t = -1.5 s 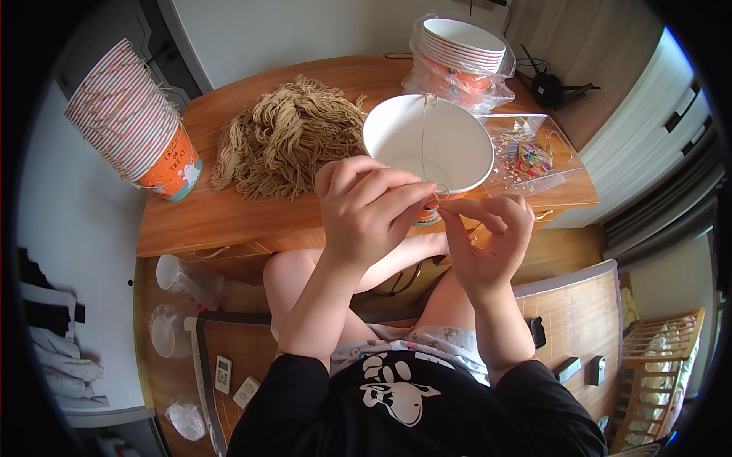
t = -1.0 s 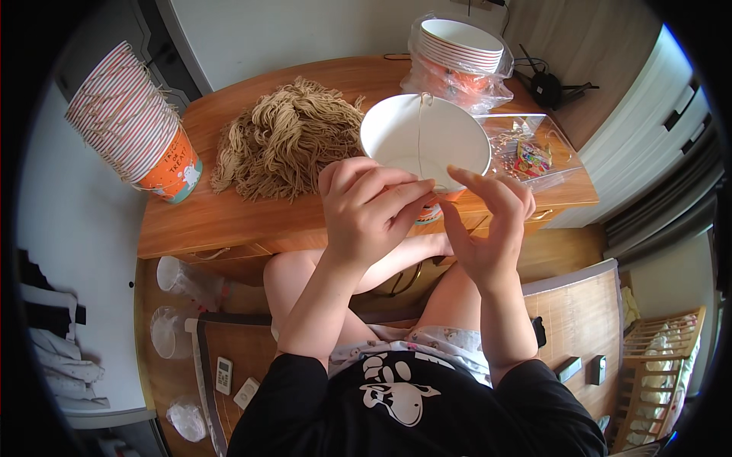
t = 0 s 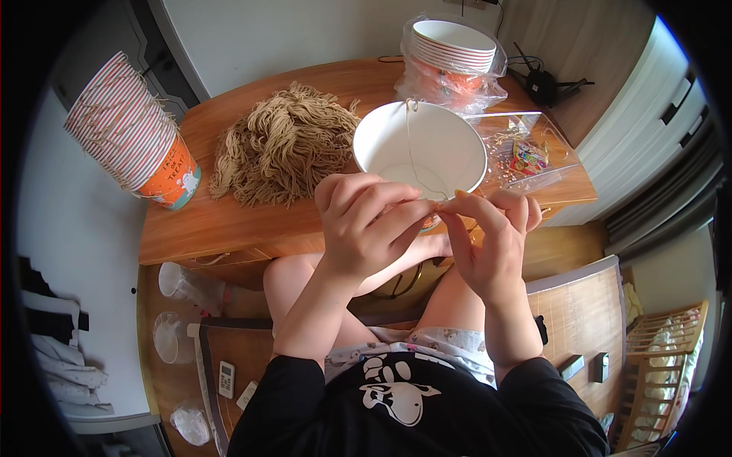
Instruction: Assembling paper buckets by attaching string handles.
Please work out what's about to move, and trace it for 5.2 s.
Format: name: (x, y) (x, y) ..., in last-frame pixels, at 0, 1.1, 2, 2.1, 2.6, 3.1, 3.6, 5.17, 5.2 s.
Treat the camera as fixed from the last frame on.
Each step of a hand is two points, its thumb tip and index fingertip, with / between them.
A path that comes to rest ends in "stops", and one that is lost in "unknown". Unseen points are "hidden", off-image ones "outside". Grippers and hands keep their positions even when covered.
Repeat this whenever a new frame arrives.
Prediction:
orange paper bucket: (420, 154) (426, 152) hidden hidden (94, 69) (92, 80) stops
orange paper bucket: (453, 38) (453, 38) (453, 38) (453, 38) (453, 38) (453, 38) (453, 39) (394, 139) (394, 143)
left hand: (442, 237)/(423, 212) (404, 212)/(409, 208) unknown
right hand: (448, 216)/(457, 197) (481, 162)/(481, 136) (446, 250)/(451, 242) (431, 257)/(434, 250) (426, 268)/(428, 265) (468, 216)/(470, 211) (459, 57)/(458, 55) (400, 197)/(398, 186) (397, 202)/(393, 189)

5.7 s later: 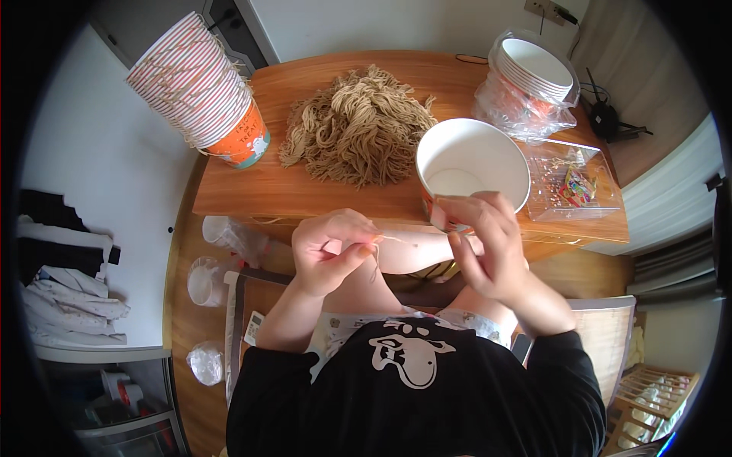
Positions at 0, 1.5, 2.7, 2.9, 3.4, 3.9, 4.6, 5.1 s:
tan string: (377, 246) (455, 252) (447, 213) (448, 212) (450, 208) (451, 220) (445, 226) (444, 235)
left hand: (372, 248)/(368, 240) (447, 255)/(446, 259) (445, 215)/(444, 216) (445, 215)/(444, 216) (444, 214)/(441, 215) (444, 223)/(456, 228) (433, 228)/(437, 227) (435, 226)/(431, 224)
right hand: (446, 238)/(445, 203) (463, 255)/(457, 254) (489, 220)/(492, 199) (478, 192)/(465, 169) (461, 202)/(446, 179) (463, 250)/(446, 230) (440, 257)/(463, 239) (438, 260)/(460, 247)

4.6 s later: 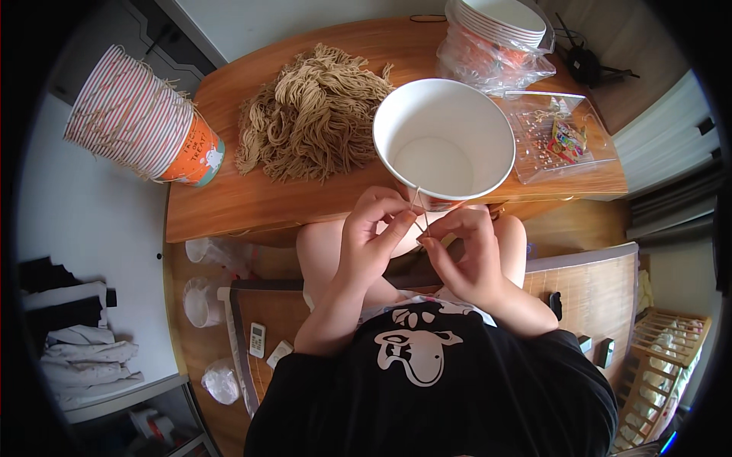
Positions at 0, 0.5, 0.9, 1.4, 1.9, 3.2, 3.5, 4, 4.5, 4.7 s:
tan string: (421, 210) (421, 220) (415, 208) (418, 208) (418, 207) (413, 201) (407, 201) (413, 202) stops
right hand: (422, 246)/(444, 223) (420, 250)/(441, 234) (415, 244)/(436, 229) (431, 229)/(450, 218) (428, 231)/(450, 211) (423, 210)/(419, 197) (422, 210)/(419, 195) (423, 214)/(420, 200) (428, 213)/(425, 202) (429, 212)/(428, 204)

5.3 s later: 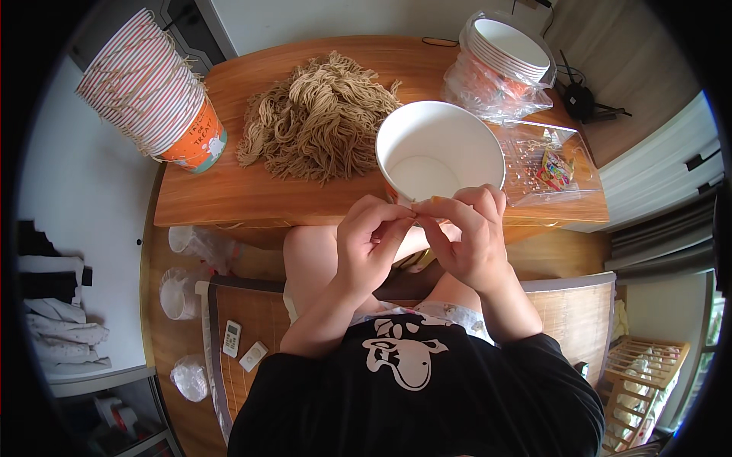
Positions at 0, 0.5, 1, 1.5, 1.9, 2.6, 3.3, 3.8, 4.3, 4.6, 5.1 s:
tan string: (413, 211) (413, 210) (413, 210) (420, 213) (417, 211) (425, 214) (427, 242) (438, 236) (445, 240) (441, 243) (548, 118)
left hand: (407, 219)/(407, 214) (406, 215)/(405, 210) (407, 216)/(408, 216) (410, 215)/(411, 211) (410, 215)/(411, 214) (409, 216)/(413, 210) (431, 218)/(436, 205) (425, 211)/(436, 199) (435, 228)/(440, 222) (426, 221)/(432, 215) (438, 234)/(370, 164)
right hand: (424, 219)/(433, 198) (427, 215)/(430, 202) (422, 220)/(435, 197) (431, 213)/(442, 194) (427, 217)/(436, 196) (435, 216)/(453, 195) (431, 249)/(440, 248) (430, 260)/(462, 244) (431, 257)/(453, 238) (433, 271)/(445, 260) (500, 153)/(507, 131)

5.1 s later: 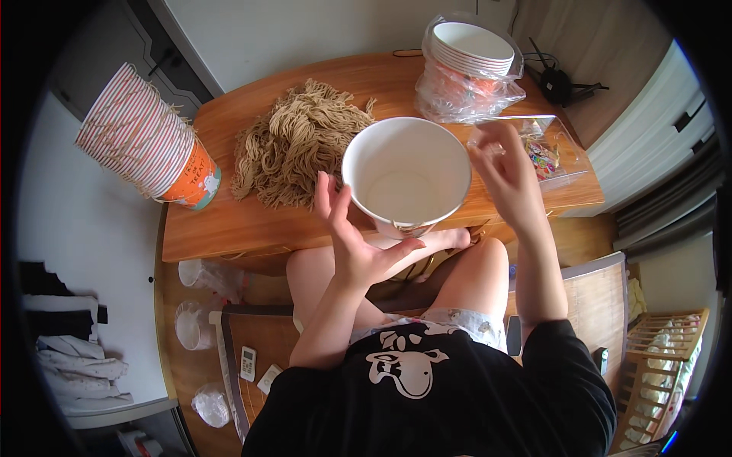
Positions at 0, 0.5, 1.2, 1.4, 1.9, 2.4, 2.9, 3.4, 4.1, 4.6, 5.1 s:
orange paper bucket: (406, 175) (427, 180) (531, 140) (540, 141) (538, 144) (474, 162) (437, 166) (427, 168) (432, 152) (423, 151) (423, 151)
tan string: (403, 228) (403, 228) (403, 228) (403, 228) (403, 228) (403, 228) (403, 228) (403, 228) (504, 115) (457, 163) (453, 168)
left hand: (423, 241)/(347, 184) (445, 245)/(363, 182) (505, 163)/(495, 57) (506, 159)/(497, 57) (500, 163)/(496, 60) (434, 178)/(425, 88) (375, 149)/(362, 106) (407, 263)/(418, 246) (412, 182)/(391, 159) (427, 233)/(432, 211) (436, 259)/(437, 222)
right hand: (473, 154)/(478, 131) (441, 134)/(440, 127) (538, 122)/(524, 126) (542, 132)/(528, 130) (535, 135)/(525, 134) (528, 152)/(526, 145) (484, 199)/(477, 191) (406, 273)/(387, 255) (560, 145)/(572, 129) (478, 263)/(476, 253) (438, 256)/(442, 246)

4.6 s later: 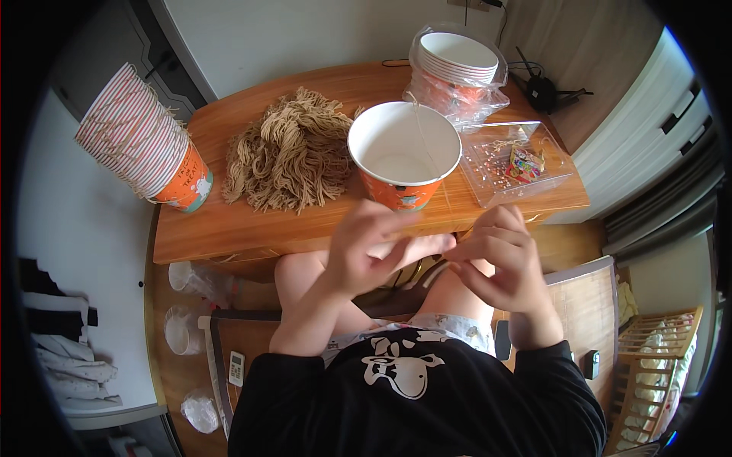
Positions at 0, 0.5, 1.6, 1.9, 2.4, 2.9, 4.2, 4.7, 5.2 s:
tan string: (435, 166) (433, 171) (432, 170) (432, 171) (433, 167) (422, 132) (416, 115) (421, 150) (413, 151)
left hand: (406, 234)/(410, 212) (416, 259)/(416, 224) (400, 252)/(404, 253) (396, 247)/(400, 250) (397, 240)/(393, 241) (387, 203)/(379, 207) (394, 192)/(384, 201) (378, 196)/(391, 200) (377, 202)/(393, 204)
right hand: (456, 261)/(453, 251) (418, 257)/(422, 247) (416, 247)/(411, 237) (414, 246)/(411, 229) (410, 238)/(398, 227) (418, 181)/(409, 156) (408, 176)/(378, 158) (397, 213)/(380, 185) (407, 211)/(396, 190)

